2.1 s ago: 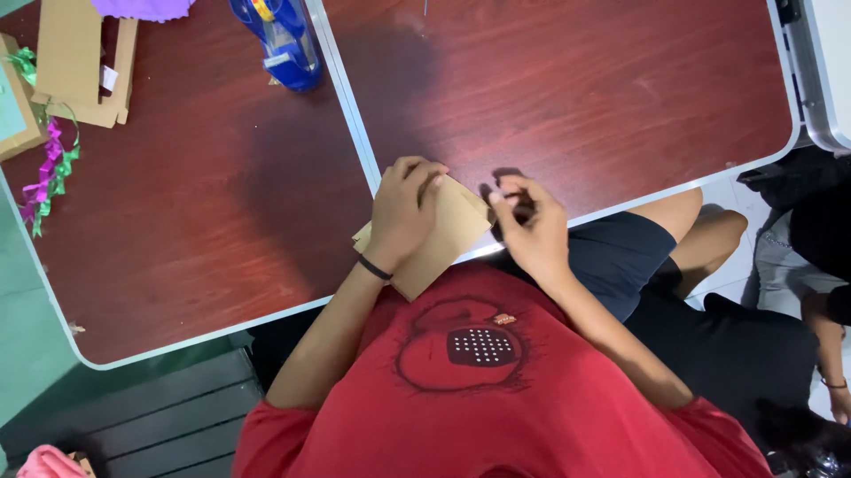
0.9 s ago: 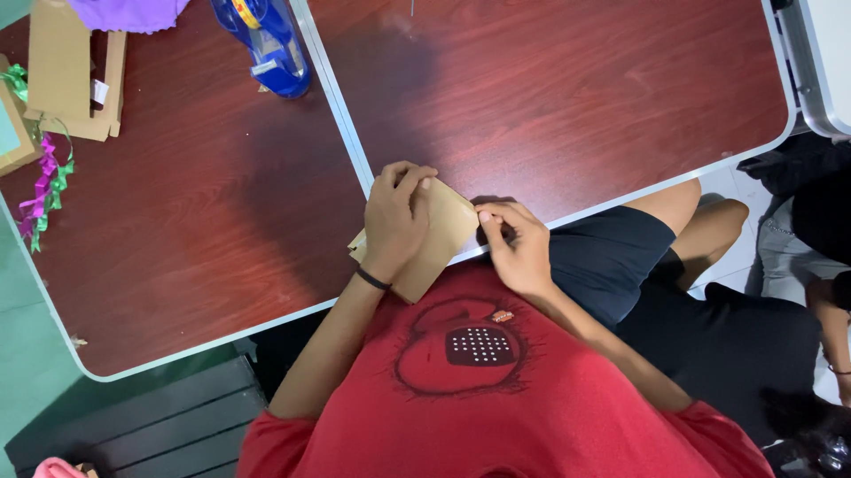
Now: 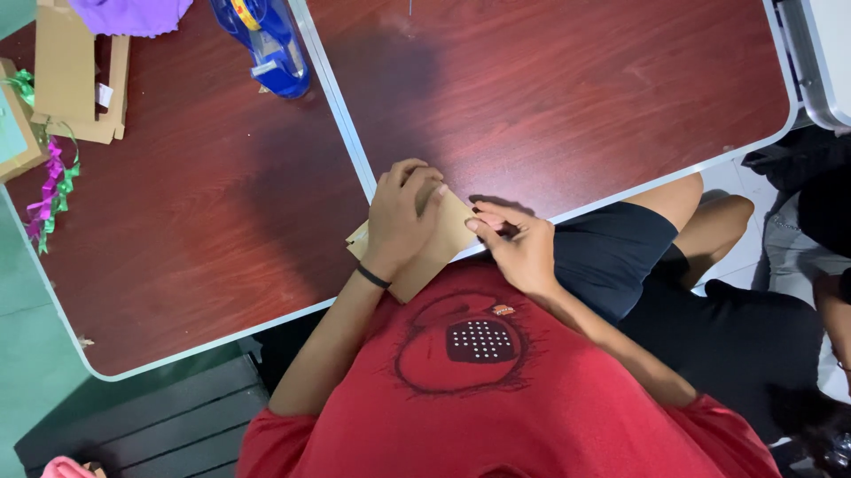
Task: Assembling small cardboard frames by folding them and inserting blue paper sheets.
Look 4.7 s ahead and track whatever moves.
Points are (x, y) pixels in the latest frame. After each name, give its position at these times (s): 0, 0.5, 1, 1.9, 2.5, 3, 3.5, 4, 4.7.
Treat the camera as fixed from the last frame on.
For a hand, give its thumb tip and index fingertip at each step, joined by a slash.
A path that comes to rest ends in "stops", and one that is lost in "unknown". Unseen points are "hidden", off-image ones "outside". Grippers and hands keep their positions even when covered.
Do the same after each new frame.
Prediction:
small cardboard frame box with blue insert: (419, 238) (420, 237) (429, 218) (430, 232) (428, 234) (435, 209) (426, 233) (430, 237) (430, 252)
left hand: (442, 187)/(440, 179) (449, 184)/(440, 176) (416, 160)/(413, 156) (407, 178)/(404, 175) (409, 179)/(409, 173) (417, 202)/(394, 178) (394, 202)/(384, 192) (389, 200)/(388, 197) (388, 226)/(382, 221)
right hand: (468, 223)/(476, 204) (468, 226)/(482, 217) (471, 172)/(474, 166) (455, 185)/(455, 177) (444, 192)/(434, 181) (469, 181)/(460, 142) (471, 220)/(460, 187) (459, 205)/(460, 196) (476, 229)/(463, 202)

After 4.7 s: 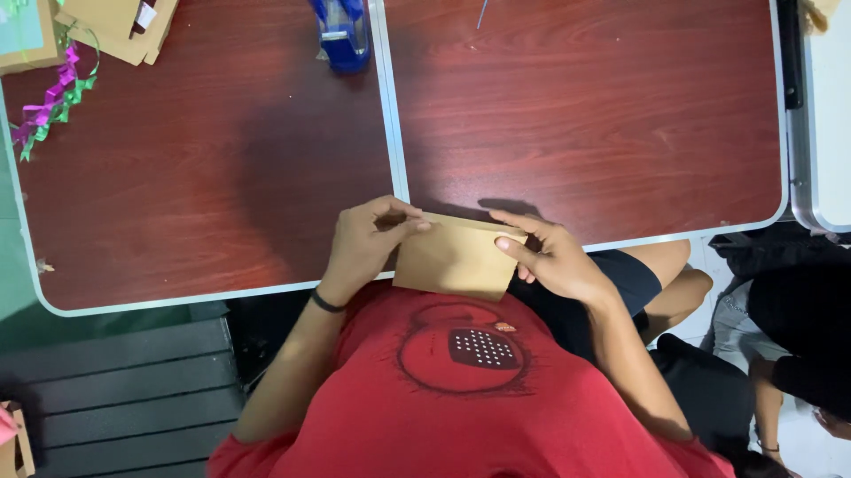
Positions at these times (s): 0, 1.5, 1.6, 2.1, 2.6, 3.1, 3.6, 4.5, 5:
small cardboard frame box with blue insert: (457, 256) (451, 159) (448, 160) (440, 167) (437, 169) (441, 167) (444, 165) (457, 148) (466, 153)
piece of clear tape: hidden hidden hidden hidden hidden hidden (349, 81) (542, 188) (566, 208)
left hand: (427, 221)/(421, 215) (424, 203)/(410, 192) (423, 203)/(408, 193) (418, 209)/(403, 200) (418, 208)/(402, 199) (416, 207)/(397, 198) (416, 207)/(398, 196) (470, 205)/(449, 152) (501, 197)/(518, 145)
right hand: (505, 245)/(496, 217) (489, 191)/(488, 180) (478, 188)/(474, 169) (335, 23)/(327, 27) (299, 15)/(296, 7) (330, 63)/(352, 66) (341, 80)/(360, 56) (553, 189)/(547, 186) (575, 208)/(572, 205)

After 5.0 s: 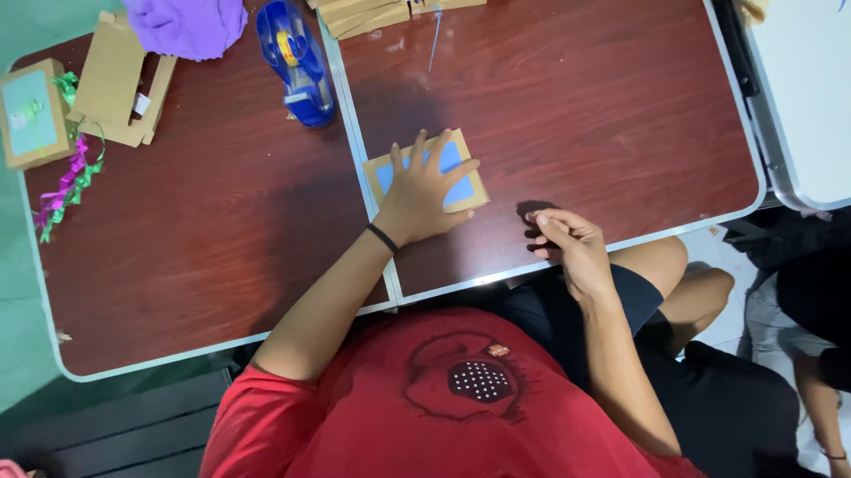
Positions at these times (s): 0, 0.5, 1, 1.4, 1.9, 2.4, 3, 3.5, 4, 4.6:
small cardboard frame box with blue insert: (427, 178) (435, 177) (436, 189) (427, 207) (424, 188) (413, 192) (435, 256) (434, 270) (433, 265) (439, 265)
piece of clear tape: (532, 216) (534, 207) (491, 195) (472, 199) (482, 175) (514, 156) (484, 187) (481, 215) (490, 205) (491, 204)
left hand: (468, 215)/(475, 164) (488, 225)/(491, 177) (484, 220)/(450, 136) (473, 244)/(444, 155) (457, 217)/(467, 191) (430, 192)/(438, 156) (438, 225)/(447, 184) (428, 232)/(443, 204) (429, 224)/(442, 201) (431, 223)/(441, 207)
right hand: (540, 216)/(538, 213) (535, 213)/(531, 207) (491, 198)/(490, 196) (475, 203)/(471, 200) (490, 174)/(486, 174) (534, 155)/(530, 146) (483, 204)/(493, 188) (468, 233)/(486, 216) (475, 225)/(493, 207) (473, 228)/(492, 206)

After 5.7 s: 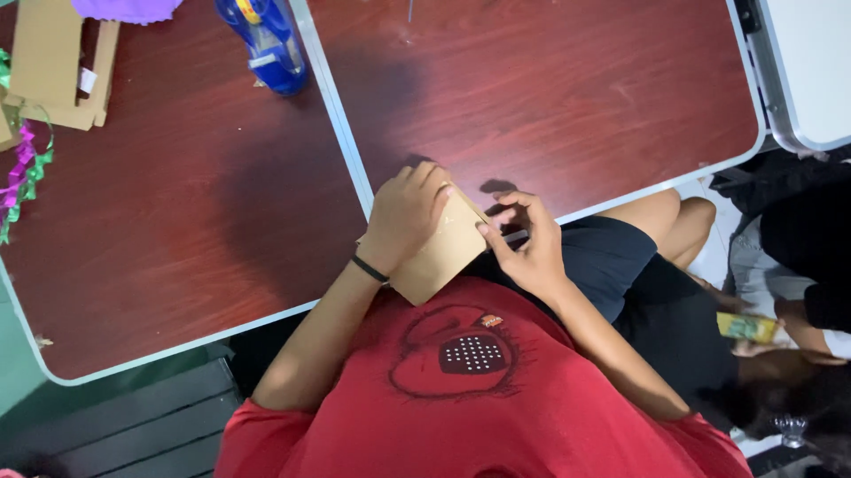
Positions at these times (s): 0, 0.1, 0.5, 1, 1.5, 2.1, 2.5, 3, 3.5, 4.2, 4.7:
piece of clear tape: hidden hidden hidden hidden hidden hidden hidden hidden (482, 181) (464, 192) (465, 203)
left hand: (450, 182)/(444, 177) (450, 184)/(442, 180) (472, 205)/(463, 197) (462, 196)/(449, 174) (460, 193)/(431, 181) (442, 179)/(433, 162) (451, 189)/(438, 177) (453, 206)/(449, 202) (458, 211)/(451, 206) (451, 211)/(453, 205) (453, 208)/(451, 188)
right hand: (483, 224)/(505, 201) (484, 231)/(505, 209) (502, 227)/(507, 217) (486, 234)/(505, 213) (473, 227)/(493, 200) (470, 226)/(494, 203) (470, 228)/(494, 198) (461, 211)/(480, 178) (482, 186)/(484, 173) (467, 204)/(468, 190) (467, 221)/(476, 191)

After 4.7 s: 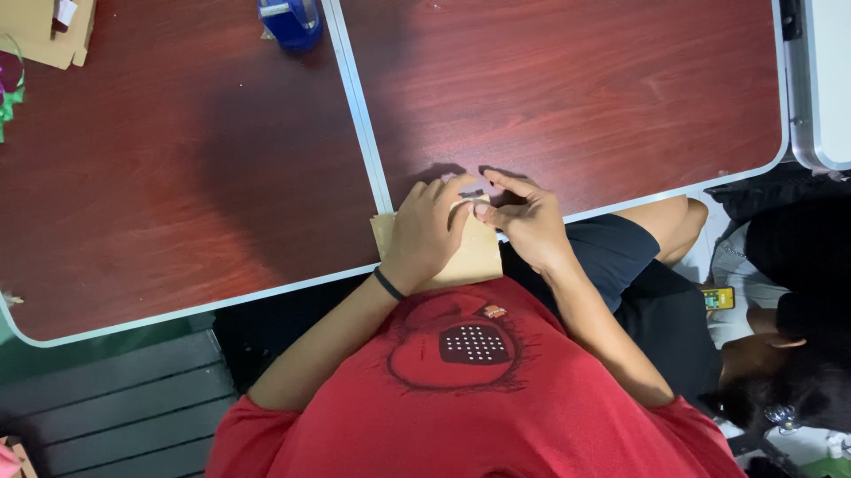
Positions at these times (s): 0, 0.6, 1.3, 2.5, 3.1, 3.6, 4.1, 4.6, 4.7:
small cardboard frame box with blue insert: (443, 246) (443, 246) (443, 243) (392, 206) (332, 225) (265, 203) (271, 220) (278, 213) (274, 214)
left hand: (471, 200)/(470, 178) (471, 205)/(476, 195) (459, 202)/(455, 181) (381, 217)/(369, 213) (306, 223)/(314, 209) (221, 201)/(236, 187) (231, 243)/(250, 222) (251, 226)/(260, 216) (251, 226)/(258, 216)
right hand: (480, 213)/(491, 182) (482, 204)/(500, 181) (486, 208)/(483, 188) (401, 219)/(403, 196) (335, 219)/(337, 212) (292, 65)/(291, 51) outside outside (283, 23)/(278, 25)

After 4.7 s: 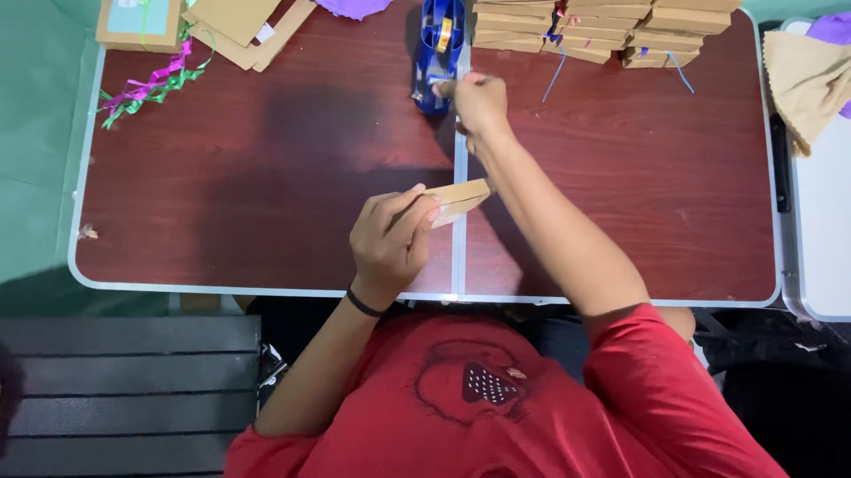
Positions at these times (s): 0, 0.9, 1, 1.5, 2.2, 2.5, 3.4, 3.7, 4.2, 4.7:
small cardboard frame box with blue insert: (448, 202) (466, 206) (468, 201) (456, 193) (444, 188) (442, 190) (440, 190) (435, 187) (438, 187) (442, 189)
piece of clear tape: hidden (435, 110) (439, 110) (470, 159) (449, 162) (451, 164) (440, 162) (436, 163) (437, 160) hidden
left hand: (426, 206)/(434, 200) (446, 207)/(450, 197) (446, 203)/(451, 190) (438, 185)/(430, 182) (423, 161)/(430, 156) (420, 164)/(425, 156) (430, 158)/(418, 160) (413, 169)/(420, 160) (421, 165)/(435, 142) (438, 172)/(447, 153)
right hand: (447, 88)/(447, 87) (434, 110)/(439, 109) (443, 110)/(446, 102) (476, 172)/(470, 146) (474, 164)/(469, 152) (476, 164)/(471, 156) (448, 159)/(446, 148) (441, 167)/(448, 149) stops

